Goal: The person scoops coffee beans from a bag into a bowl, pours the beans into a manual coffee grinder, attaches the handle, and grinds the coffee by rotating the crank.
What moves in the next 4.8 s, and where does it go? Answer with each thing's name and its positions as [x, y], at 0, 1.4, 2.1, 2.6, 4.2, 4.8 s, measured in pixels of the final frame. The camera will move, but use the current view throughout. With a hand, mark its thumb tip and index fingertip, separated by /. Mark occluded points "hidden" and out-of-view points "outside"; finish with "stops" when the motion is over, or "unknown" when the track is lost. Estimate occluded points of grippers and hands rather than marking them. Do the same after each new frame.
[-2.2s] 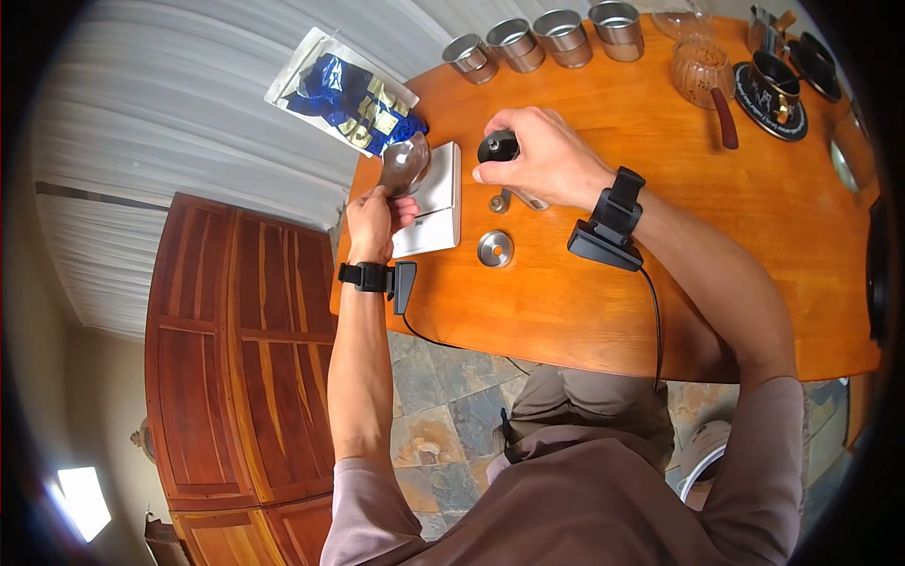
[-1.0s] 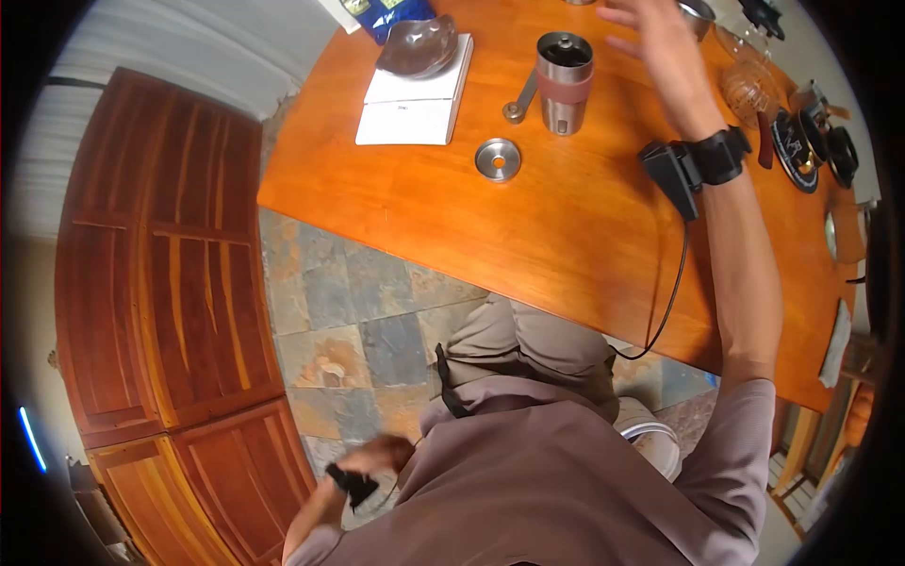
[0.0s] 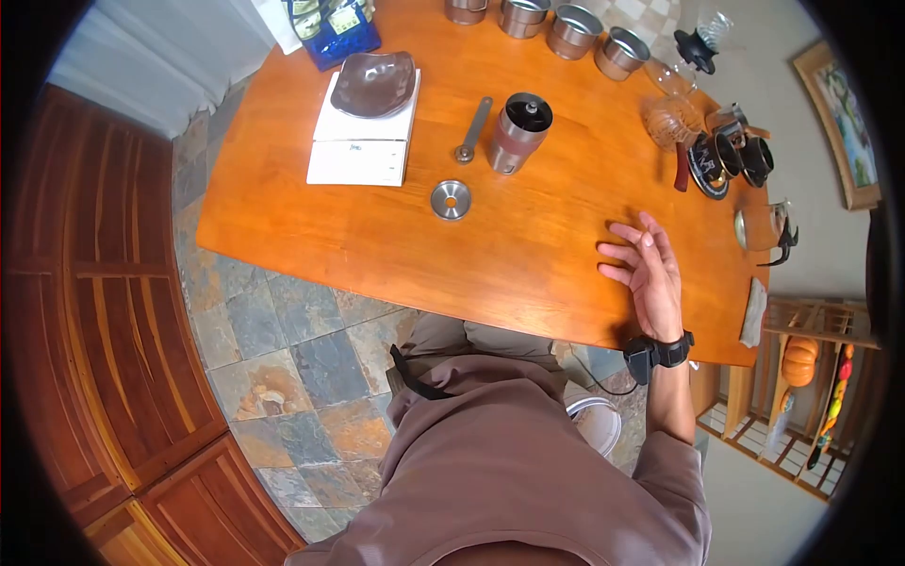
left hand: [452, 439]/[448, 429] [403, 425]/[391, 411] [414, 196]/[416, 186] [470, 221]/[442, 178] stops
right hand: [646, 232]/[636, 213] [593, 194]/[584, 180] [593, 194]/[584, 182] unknown

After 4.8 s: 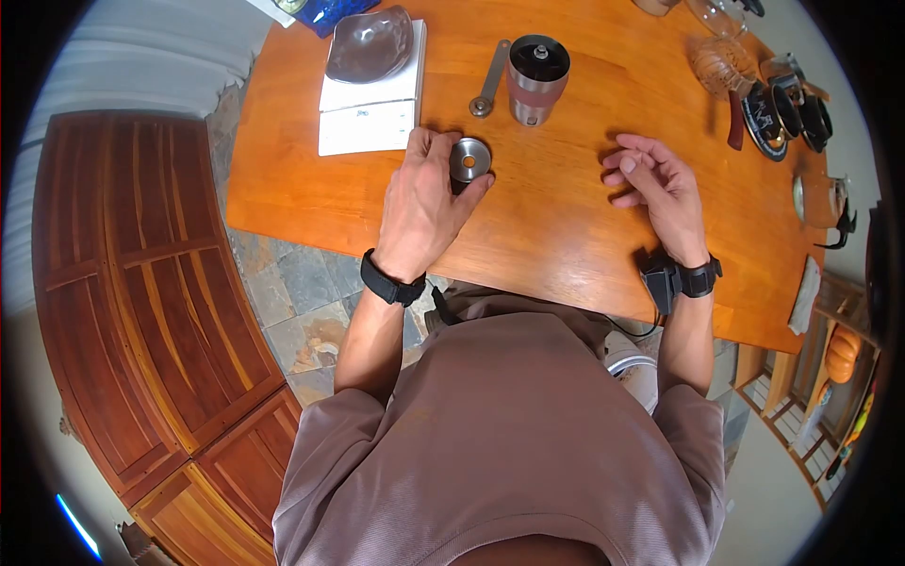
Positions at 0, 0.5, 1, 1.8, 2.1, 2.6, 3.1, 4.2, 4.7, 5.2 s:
steel manual coffee grinder body: [536, 81] [536, 81] [536, 81] [536, 81] [536, 81] [522, 118] [536, 113] [549, 125] [557, 114] [564, 103]
round steel grinder lid: [470, 158] [469, 159] [470, 159] [446, 112] [460, 63] [446, 117] [523, 111] [568, 115] [553, 94] [541, 78]
left hand: [486, 180]/[456, 144] [487, 179]/[456, 142] [487, 179]/[459, 143] [463, 139]/[438, 87] [465, 95]/[453, 22] [467, 144]/[460, 59] [496, 150]/[515, 67] [544, 153]/[546, 85] [646, 96]/[590, 31] [594, 81]/[589, 73]

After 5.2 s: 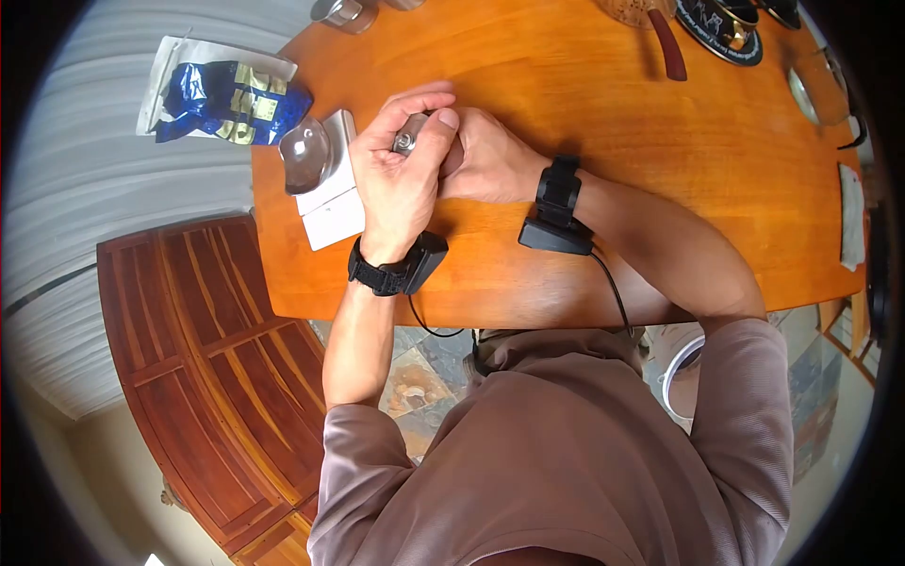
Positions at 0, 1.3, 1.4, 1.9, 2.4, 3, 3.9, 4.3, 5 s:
steel manual coffee grinder body: [441, 149] [424, 169] [424, 169] [424, 153] [423, 140] [442, 132] [432, 104] [410, 109] [455, 114]
round steel grinder lid: [412, 137] [401, 146] [401, 146] [407, 135] [412, 127] [436, 120] [427, 92] [405, 100] [449, 103]
metal crank handle with knob: [406, 140] [329, 181] [333, 170] [383, 72] [459, 89] [475, 79] [439, 162] [427, 107] [414, 47]
left hand: [450, 115]/[450, 105] [289, 176]/[303, 163] [262, 187]/[276, 164] [457, 216]/[428, 199] [460, 134]/[385, 99] [473, 127]/[439, 108] [451, 111]/[434, 97] [432, 124]/[424, 106] [476, 136]/[457, 121]
right hand: [434, 187]/[418, 151] [398, 90]/[410, 20] [372, 81]/[384, 19] [359, 143]/[379, 144] [449, 118]/[466, 130] [448, 101]/[478, 80] [469, 226]/[461, 207] [369, 262]/[363, 246] [324, 79]/[346, 54]

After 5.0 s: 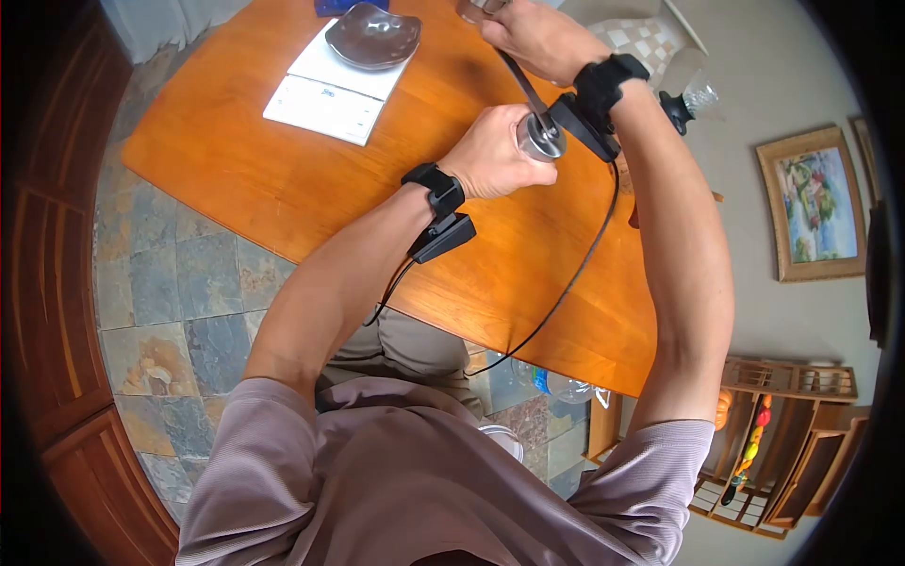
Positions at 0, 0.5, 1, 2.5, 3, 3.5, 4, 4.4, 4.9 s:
steel manual coffee grinder body: [534, 143] [536, 144] [521, 122] [524, 125] [521, 129] [522, 136] [523, 142] [530, 141] [527, 120]
round steel grinder lid: [542, 134] [544, 137] [529, 116] [530, 118] [529, 122] [530, 127] [531, 132] [539, 133] [534, 111]
metal crank handle with knob: [520, 78] [584, 132] [531, 143] [573, 156] [543, 160] [516, 119] [493, 88] [542, 88] [574, 146]
left hand: [548, 169]/[541, 149] [551, 169]/[546, 151] [545, 146]/[536, 128] [545, 151]/[537, 134] [544, 150]/[538, 132] [532, 154]/[528, 148] [543, 163]/[533, 145] [548, 167]/[540, 142] [547, 142]/[536, 121]
right hand: [491, 28]/[507, 34] [603, 109]/[614, 127] [493, 209]/[540, 209] [606, 202]/[618, 192] [572, 247]/[549, 218] [421, 141]/[441, 117] [438, 47]/[460, 44] [526, 40]/[534, 51] [599, 178]/[610, 183]

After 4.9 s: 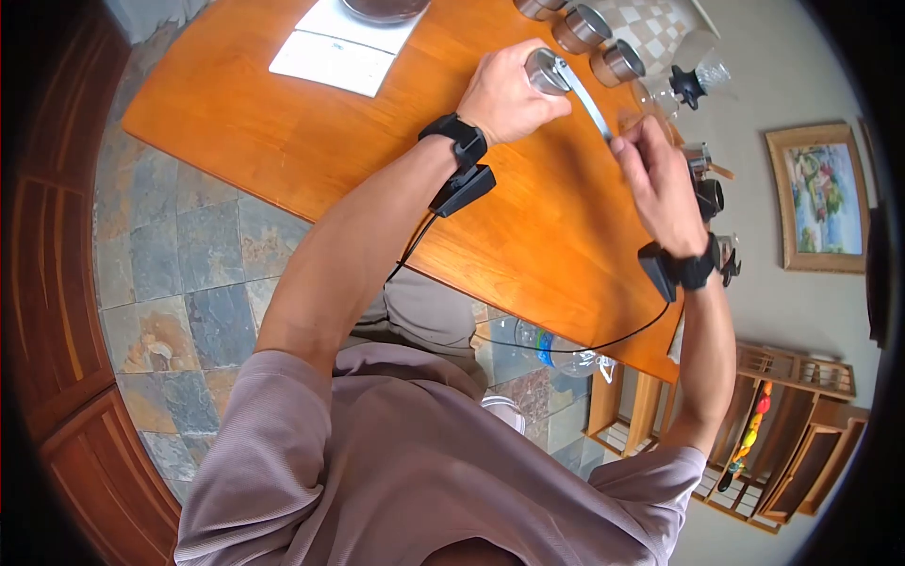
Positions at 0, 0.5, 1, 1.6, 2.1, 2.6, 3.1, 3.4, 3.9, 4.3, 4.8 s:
steel manual coffee grinder body: [542, 79] [533, 79] [531, 78] [540, 77] [537, 67] [527, 76] [532, 73] [532, 73] [532, 73] [522, 60] [531, 77]
round steel grinder lid: [549, 71] [540, 72] [535, 73] [547, 68] [543, 59] [534, 68] [538, 67] [538, 66] [538, 65] [528, 52] [537, 71]
metal crank handle with knob: [590, 105] [542, 89] [540, 54] [537, 28] [571, 97] [530, 109] [524, 117] [544, 73] [562, 36] [612, 73] [585, 98]
left hand: [563, 101]/[551, 80] [557, 101]/[547, 74] [558, 94]/[547, 71] [559, 99]/[546, 76] [560, 86]/[548, 65] [558, 92]/[553, 48] [561, 90]/[552, 57] [555, 66]/[558, 60] [566, 88]/[545, 56] [573, 55]/[543, 40] [559, 97]/[550, 65]
right hand: [616, 138]/[626, 144] [524, 163]/[540, 138] [415, 40]/[458, 27] outside [565, 128]/[600, 155] [518, 113]/[564, 95] [497, 177]/[495, 119] [473, 139]/[486, 109] outside [624, 85]/[630, 121] [604, 138]/[625, 141]

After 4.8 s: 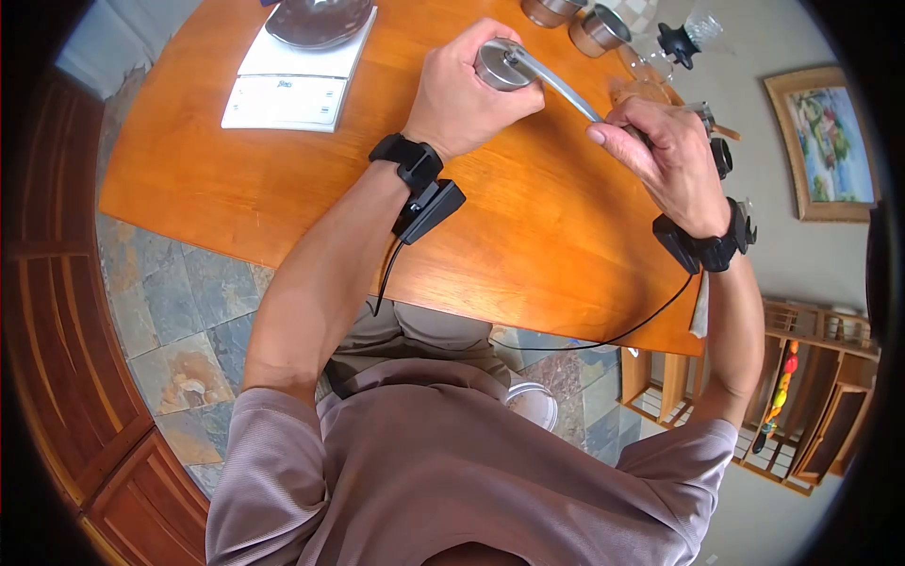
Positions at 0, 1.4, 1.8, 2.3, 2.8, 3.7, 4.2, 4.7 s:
steel manual coffee grinder body: [499, 72] [508, 81] [508, 83] [505, 82] [501, 75] [493, 111] [497, 100] hidden
round steel grinder lid: [505, 64] [513, 73] [514, 74] [509, 75] [505, 67] [491, 88] [500, 77] hidden
metal crank handle with knob: [563, 89] [570, 79] [567, 72] [541, 53] [563, 73] [453, 45] [582, 110] hidden
left hand: [534, 90]/[519, 55] [550, 100]/[526, 69] [550, 101]/[526, 70] [549, 100]/[527, 67] [544, 90]/[525, 61] [528, 109]/[522, 97] [533, 97]/[521, 73] [472, 102]/[466, 84]
right hand: [591, 135]/[616, 131] [602, 115]/[615, 94] [612, 95]/[624, 88] [600, 52]/[570, 21] [630, 101]/[625, 85] [391, 17]/outside [616, 146]/[628, 131] [424, 102]/[432, 91]

